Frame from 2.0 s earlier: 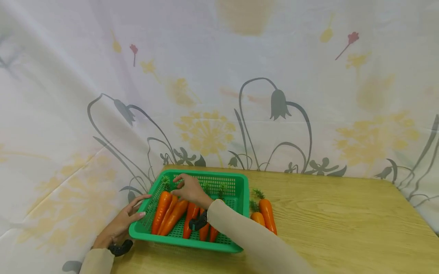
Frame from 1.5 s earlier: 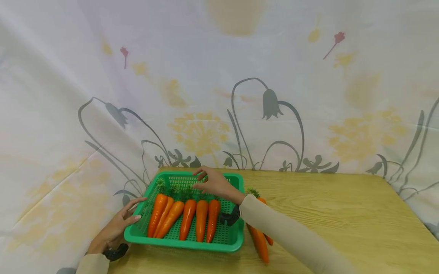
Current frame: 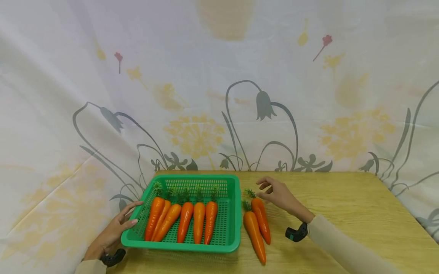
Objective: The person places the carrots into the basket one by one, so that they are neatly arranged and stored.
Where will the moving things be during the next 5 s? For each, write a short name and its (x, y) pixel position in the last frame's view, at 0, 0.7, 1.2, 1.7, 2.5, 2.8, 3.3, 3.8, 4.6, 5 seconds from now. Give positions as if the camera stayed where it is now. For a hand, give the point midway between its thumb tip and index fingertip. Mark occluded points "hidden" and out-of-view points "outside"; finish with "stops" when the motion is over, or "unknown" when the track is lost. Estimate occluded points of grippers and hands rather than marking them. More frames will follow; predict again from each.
dark orange carrot: (261, 218) (261, 218) (262, 219) (265, 220) (264, 209) (264, 207) (257, 203) (250, 200) (226, 198) (211, 202)
right hand: (258, 188) (256, 199) (255, 203) (257, 205) (261, 193) (260, 190) (254, 187) (246, 183) (223, 182) (209, 185)

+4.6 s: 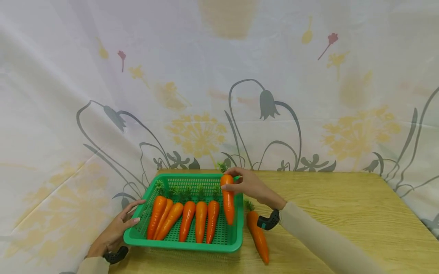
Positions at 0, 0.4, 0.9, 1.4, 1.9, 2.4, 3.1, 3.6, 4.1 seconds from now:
dark orange carrot: (228, 198) (214, 202) (195, 207) (178, 211) (169, 214) (165, 216) stops
right hand: (225, 181) (211, 184) (196, 190) (182, 195) (173, 199) (171, 200) (192, 185) (217, 183) (241, 184)

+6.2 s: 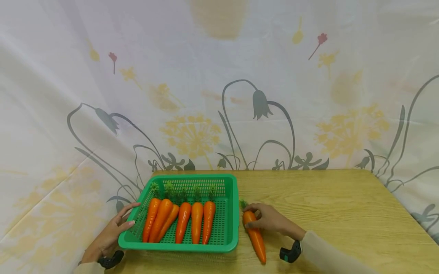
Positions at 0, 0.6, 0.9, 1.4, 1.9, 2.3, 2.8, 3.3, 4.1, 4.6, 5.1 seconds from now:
light orange carrot: (255, 235) (257, 231) (258, 226) (259, 217) (256, 210) (251, 205) (238, 203) (224, 207) (196, 214) (184, 215) (177, 218)
right hand: (246, 218) (251, 213) (252, 207) (255, 199) (253, 192) (248, 187) (235, 185) (220, 189) (194, 196) (184, 198) (177, 203)

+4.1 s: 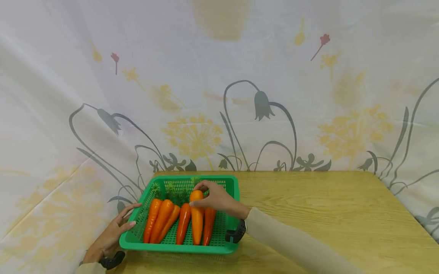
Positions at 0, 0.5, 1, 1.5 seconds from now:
light orange carrot: (197, 216) (185, 217) (178, 220) (176, 221)
right hand: (195, 197) (185, 198) (178, 204) (178, 205)

